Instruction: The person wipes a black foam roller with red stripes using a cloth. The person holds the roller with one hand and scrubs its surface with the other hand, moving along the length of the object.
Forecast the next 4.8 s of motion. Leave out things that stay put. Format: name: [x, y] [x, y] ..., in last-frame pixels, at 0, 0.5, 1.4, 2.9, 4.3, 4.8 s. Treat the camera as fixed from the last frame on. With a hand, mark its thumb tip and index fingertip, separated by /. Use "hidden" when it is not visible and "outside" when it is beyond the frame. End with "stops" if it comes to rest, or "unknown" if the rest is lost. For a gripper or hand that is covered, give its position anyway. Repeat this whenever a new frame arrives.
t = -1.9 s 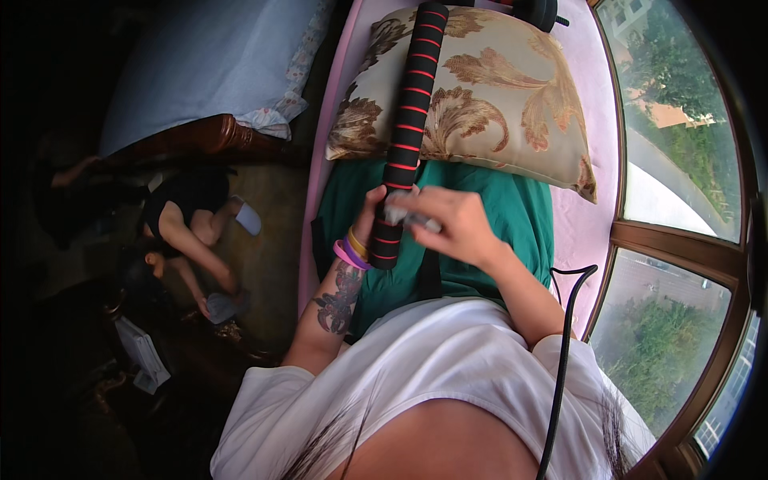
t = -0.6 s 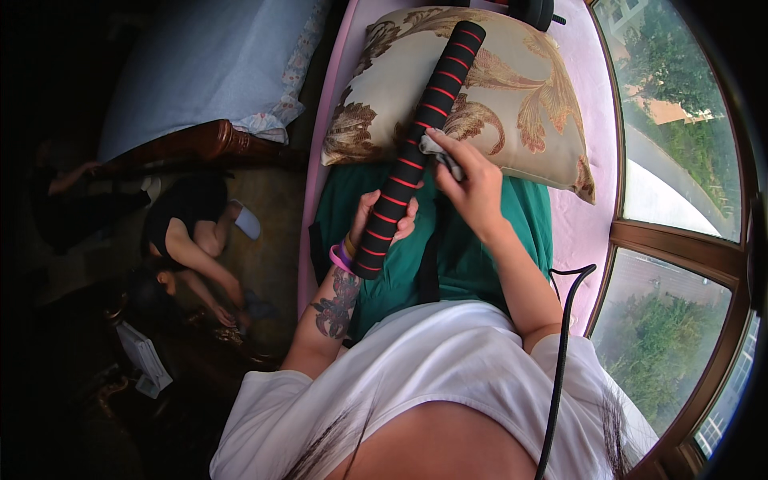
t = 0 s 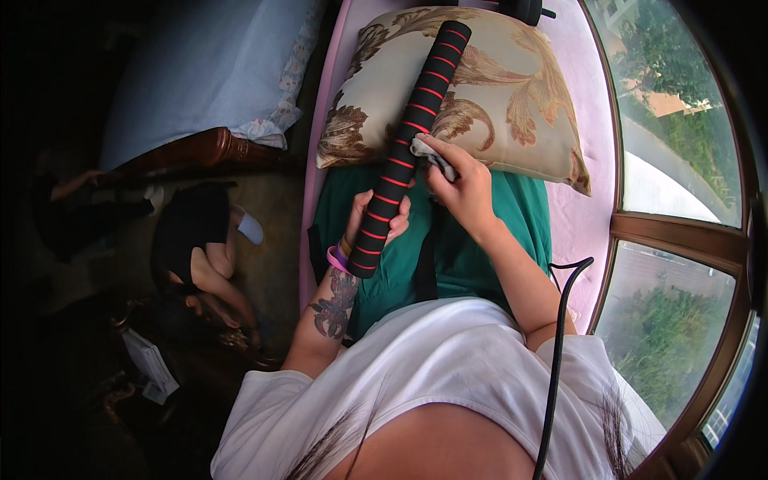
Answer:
black foam roller with red stripes: [410, 142] [410, 140] [413, 141] [406, 139] [436, 140] [436, 140]
crumpled gray cloth: [431, 155] [452, 170] [380, 279] [440, 165] [486, 187] [484, 189]
left hand: [369, 188]/[411, 183] [367, 188]/[412, 181] [379, 183]/[418, 182] [363, 189]/[401, 192] [397, 238]/[403, 221] [413, 312]/[398, 308]
right hand: [436, 167]/[426, 138] [451, 177]/[444, 151] [391, 278]/[368, 267] [438, 173]/[432, 151] [498, 164]/[479, 166] [498, 163]/[484, 175]

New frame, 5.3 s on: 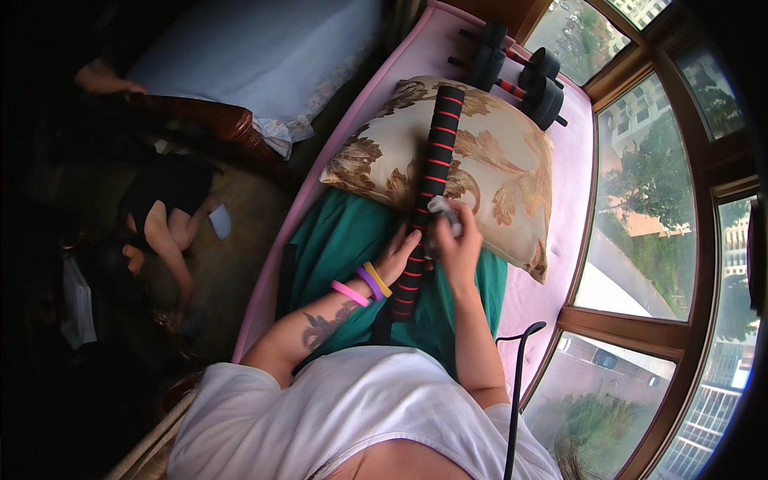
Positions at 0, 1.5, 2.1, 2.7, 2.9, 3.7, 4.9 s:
black foam roller with red stripes: [431, 196] [429, 195] [431, 198] [429, 199] [435, 198] [432, 211] [438, 202]
crumpled gray cloth: [442, 218] [456, 257] [458, 260] [456, 267] [455, 266] [445, 187] [432, 233]
left hand: [416, 231]/[427, 226] [392, 216]/[415, 217] [234, 226]/[333, 166] [405, 238]/[423, 236] [413, 236]/[426, 231] [409, 234]/[429, 249] [406, 228]/[434, 242]
right hand: [441, 221]/[444, 211] [474, 238]/[456, 247] [475, 240]/[458, 249] [472, 249]/[461, 243] [471, 246]/[459, 246] [441, 204]/[450, 172] [438, 245]/[427, 224]

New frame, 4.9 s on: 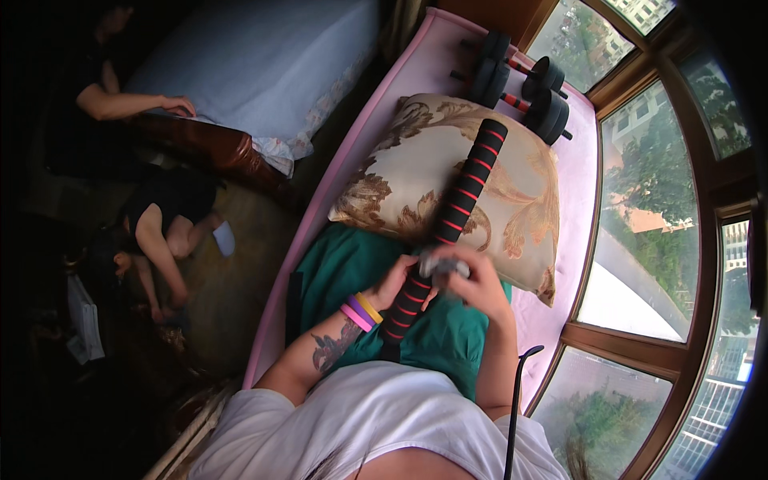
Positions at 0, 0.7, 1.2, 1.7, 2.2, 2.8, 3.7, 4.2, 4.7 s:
black foam roller with red stripes: [448, 228] [450, 229] [449, 225] [448, 224] [452, 229] [452, 227] [454, 231] [449, 221] [454, 207]
crumpled gray cloth: [443, 266] [459, 299] [433, 323] [413, 342] [460, 296] [460, 294] [441, 259] [467, 276] [478, 282]
left hand: [415, 256]/[444, 269] [419, 254]/[448, 265] [418, 252]/[451, 264] [417, 252]/[448, 263] [421, 256]/[450, 266] [422, 255]/[450, 262] [417, 253]/[442, 281] [414, 268]/[441, 276] [428, 245]/[450, 249]
right hand: [449, 278]/[437, 257] [473, 282]/[455, 273] [437, 321]/[420, 308] [419, 343]/[399, 333] [474, 281]/[461, 281] [473, 278]/[457, 276] [448, 274]/[438, 258] [482, 264]/[470, 260] [494, 269]/[485, 256]

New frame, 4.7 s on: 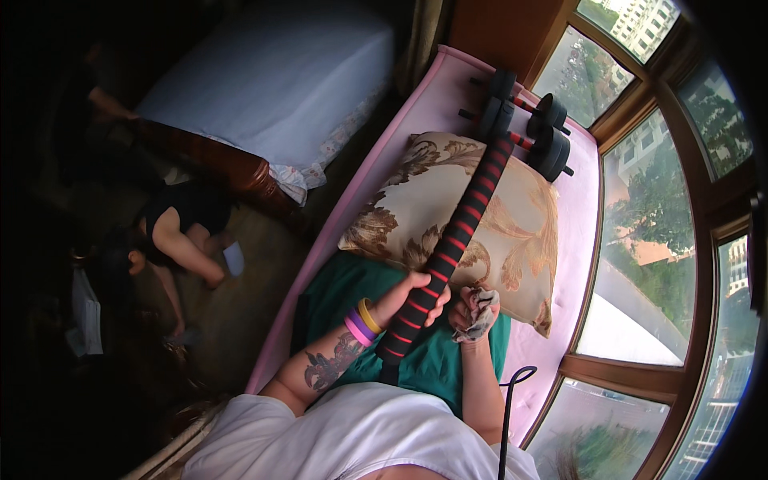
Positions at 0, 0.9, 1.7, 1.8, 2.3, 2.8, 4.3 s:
black foam roller with red stripes: [455, 241] [464, 249] [461, 252] [455, 256] [460, 253] [461, 252] [454, 258]
crumpled gray cloth: [476, 313] [470, 309] [498, 193] [468, 233] [469, 304] [468, 298] [503, 248]
left hand: [429, 276]/[450, 281] [434, 297]/[444, 310] [426, 275]/[445, 305] [424, 281]/[443, 309] [423, 280]/[446, 304] [421, 278]/[447, 302] [416, 286]/[442, 301]
right hand: [492, 301]/[484, 288] [483, 297]/[473, 286] [497, 207]/[508, 184] [471, 239]/[474, 217] [476, 286]/[470, 290] [477, 284]/[469, 290] [502, 245]/[510, 225]

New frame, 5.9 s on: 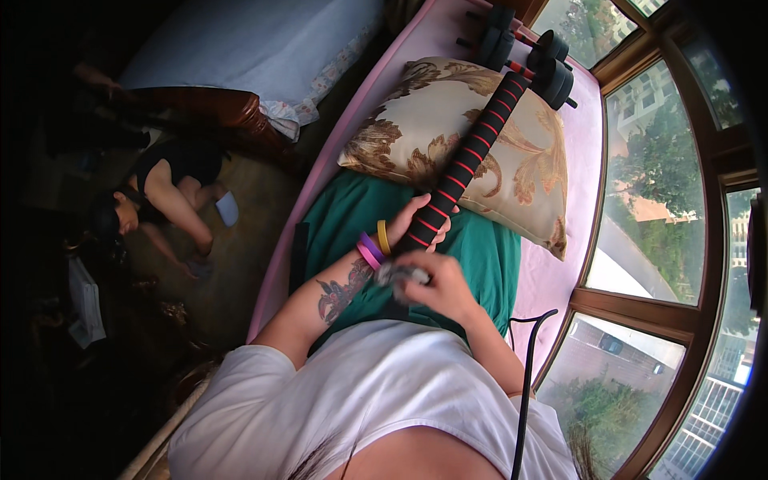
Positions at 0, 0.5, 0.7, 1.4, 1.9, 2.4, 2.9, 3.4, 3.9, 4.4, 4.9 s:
black foam roller with red stripes: [462, 170] [461, 169] [456, 169] [459, 162] [459, 162] [460, 166] [450, 169] [442, 165] [447, 169] [433, 163] [442, 166]
crumpled gray cloth: [402, 276] [432, 238] [491, 217] [477, 230] [475, 232] [484, 233] [493, 134] [503, 130] [529, 174] [505, 133] [437, 274]
left hand: [427, 192]/[455, 211] [426, 196]/[445, 223] [419, 190]/[448, 212] [377, 187]/[393, 167] [371, 160]/[390, 155] [437, 231]/[449, 213] [424, 224]/[447, 219] [424, 208]/[449, 215] [417, 202]/[444, 220] [407, 195]/[440, 200] [405, 195]/[440, 201]
right hand: [410, 280]/[405, 260] [443, 247]/[444, 225] [493, 217]/[495, 205] [490, 211]/[480, 213] [487, 216]/[473, 216] [497, 210]/[483, 205] [486, 136]/[495, 123] [506, 131]/[511, 122] [545, 161]/[534, 158] [503, 124]/[504, 116] [433, 281]/[418, 261]

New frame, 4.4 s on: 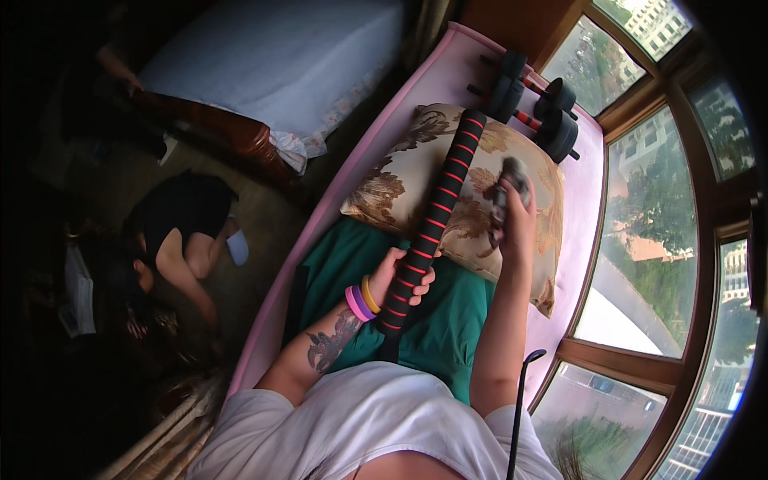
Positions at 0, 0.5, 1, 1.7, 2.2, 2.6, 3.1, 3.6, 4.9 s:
black foam roller with red stripes: [436, 220] [444, 222] [448, 221] [448, 221] [444, 217] [429, 222] [432, 230] [439, 226] [443, 251]
crumpled gray cloth: [509, 194] [428, 328] [464, 293] [473, 290] [487, 253] [419, 241] [454, 288] [491, 253] [481, 222]
left hand: [407, 249]/[439, 255] [405, 249]/[438, 256] [284, 229]/[285, 215] [252, 221]/[230, 206] [425, 278]/[415, 241] [408, 278]/[414, 256] [271, 211]/[276, 199] [421, 295]/[414, 250] [385, 248]/[425, 270]
right hand: [507, 186]/[510, 176] [424, 335]/[411, 315] [469, 282]/[456, 272] [467, 276]/[455, 274] [490, 246]/[492, 230] [436, 260]/[423, 232] [459, 295]/[446, 264] [488, 261]/[507, 230] [468, 244]/[480, 216]

